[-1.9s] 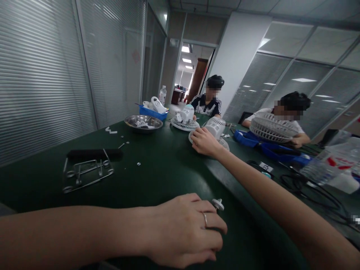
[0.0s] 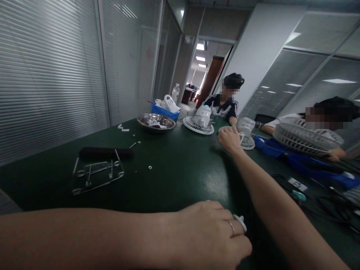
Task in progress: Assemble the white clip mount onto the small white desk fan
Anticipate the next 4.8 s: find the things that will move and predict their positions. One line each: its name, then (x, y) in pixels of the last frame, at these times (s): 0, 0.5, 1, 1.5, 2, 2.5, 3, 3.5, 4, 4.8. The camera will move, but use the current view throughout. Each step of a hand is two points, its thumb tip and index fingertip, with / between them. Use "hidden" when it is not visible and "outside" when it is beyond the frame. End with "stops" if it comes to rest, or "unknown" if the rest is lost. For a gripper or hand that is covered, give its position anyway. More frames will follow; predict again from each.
small white desk fan: (200, 121) (199, 120) (213, 127) (236, 154) (266, 208) (268, 205) (261, 200) stops
large teal round knob: (206, 106) (207, 107) (224, 116) (257, 133) (346, 193) (290, 159) (281, 154) outside (327, 208) (303, 208)
white-headed thumb screw: (240, 222) (209, 192) (188, 171) (186, 176) (184, 175) hidden hidden hidden hidden hidden
left hand: (244, 269)/(237, 252) (232, 236)/(225, 224) (197, 173)/(192, 176) (197, 181)/(192, 182) (194, 179)/(189, 180) (194, 182)/(189, 182) (196, 185)/(191, 183) (196, 186)/(190, 184) (196, 184)/(190, 184) (198, 169)/(190, 167)
right hand: (219, 135)/(221, 131) (203, 127)/(207, 124) (220, 141)/(223, 138) (248, 173)/(257, 188) outside (300, 166)/(302, 163) (278, 154)/(307, 173) unknown

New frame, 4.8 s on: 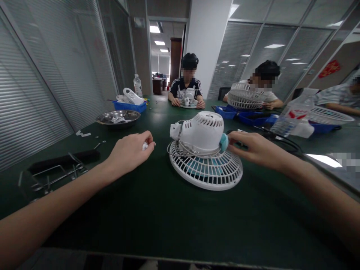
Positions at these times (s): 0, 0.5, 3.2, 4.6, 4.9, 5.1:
large teal round knob: (223, 143) hidden (192, 133) stops
white plastic clip mount: (145, 146) (150, 154) (164, 142) (261, 172) (268, 168) (262, 167)
left hand: (155, 144)/(151, 145) (158, 153)/(154, 155) (162, 151)/(170, 137) (167, 167)/(183, 171) (166, 155)/(165, 144) (166, 157)/(164, 146)

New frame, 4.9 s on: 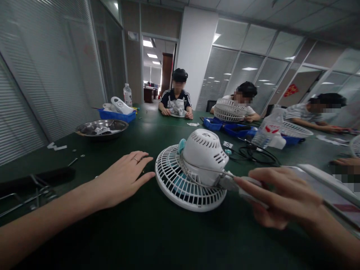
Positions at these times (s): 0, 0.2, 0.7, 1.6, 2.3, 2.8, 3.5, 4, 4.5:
small white desk fan: (195, 169) (195, 169) (196, 168) (195, 170) (196, 168) (199, 169) (187, 162) stops
white plastic clip mount: (251, 188) (247, 186) (244, 165) (242, 198) (227, 197) (239, 194) (229, 167) (228, 168) (225, 162)
left hand: (153, 173)/(153, 159) (153, 176)/(152, 161) (137, 167)/(147, 157) (143, 168)/(141, 167) (152, 167)/(152, 152) (234, 184)/(239, 177) (225, 164)/(224, 158) (225, 166)/(225, 162) (219, 158)/(217, 157)
right hand: (250, 186)/(232, 178) (244, 189)/(229, 177) (240, 161)/(230, 157) (235, 207)/(229, 186) (213, 202)/(222, 182) (233, 180)/(236, 178) (223, 157)/(217, 152) (228, 151)/(227, 151) (238, 162)/(238, 170)

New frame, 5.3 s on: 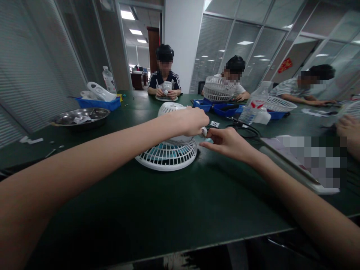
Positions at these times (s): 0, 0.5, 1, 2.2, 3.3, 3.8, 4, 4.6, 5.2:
small white desk fan: (169, 140) (169, 140) (167, 142) (164, 140) (157, 139) (155, 140) (157, 140) (156, 140) (152, 140)
large teal round knob: hidden hidden hidden (150, 123) hidden hidden hidden hidden (170, 126)
white plastic clip mount: (205, 132) (205, 131) (201, 136) (198, 145) (174, 166) (169, 168) (166, 171) (165, 171) (142, 163)
small teal locking knob: (209, 140) (204, 139) (202, 144) (191, 150) (159, 161) (155, 161) (154, 164) (150, 164) hidden
left hand: (201, 129)/(198, 129) (201, 130)/(199, 129) (191, 115)/(192, 106) (125, 158)/(127, 154) (156, 162)/(156, 176) (151, 171)/(153, 170) (124, 146)/(127, 145) (124, 152)/(124, 155) (140, 162)/(141, 163)
right hand: (200, 146)/(210, 145) (196, 141)/(207, 135) (190, 145)/(198, 134) (181, 154)/(194, 141) (184, 182)/(171, 150) (179, 182)/(167, 152) (178, 182)/(164, 155) (182, 189)/(169, 148) (173, 200)/(146, 176)

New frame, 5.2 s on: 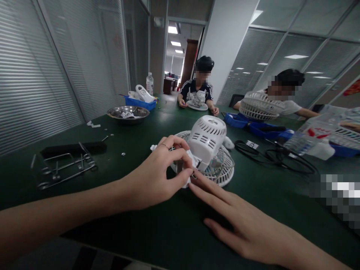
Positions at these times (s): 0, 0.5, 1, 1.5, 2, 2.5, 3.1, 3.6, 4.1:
small white desk fan: (204, 151) (200, 147) (201, 149) (197, 153) (198, 153) (197, 155) (197, 154) (199, 152) (201, 152)
white plastic clip mount: (185, 170) (181, 164) (178, 160) (164, 135) (167, 138) (168, 142) stops
left hand: (190, 170)/(190, 172) (184, 166)/(187, 167) (179, 154)/(173, 138) (171, 137)/(171, 129) (170, 144)/(171, 132) (174, 145)/(172, 131) (173, 143)/(171, 130) (173, 144)/(173, 132) (174, 145)/(174, 138)
right hand: (212, 220)/(191, 186) (195, 177)/(192, 165) (203, 162)/(197, 161) (176, 131)/(173, 133) (175, 137)/(172, 138) (176, 139)/(173, 136) (177, 138)/(174, 139) stops

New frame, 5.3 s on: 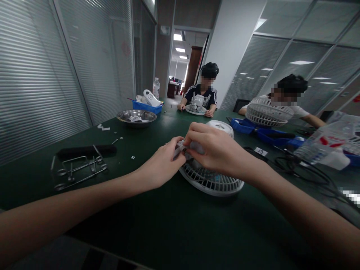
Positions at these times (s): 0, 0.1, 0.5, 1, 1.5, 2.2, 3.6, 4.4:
right hand: (190, 150)/(187, 148) (191, 149)/(187, 147) (188, 145)/(186, 147) (189, 147)/(179, 151) (189, 147)/(180, 153) (189, 147)/(179, 151) (190, 146)/(185, 141) (200, 173)/(187, 150)

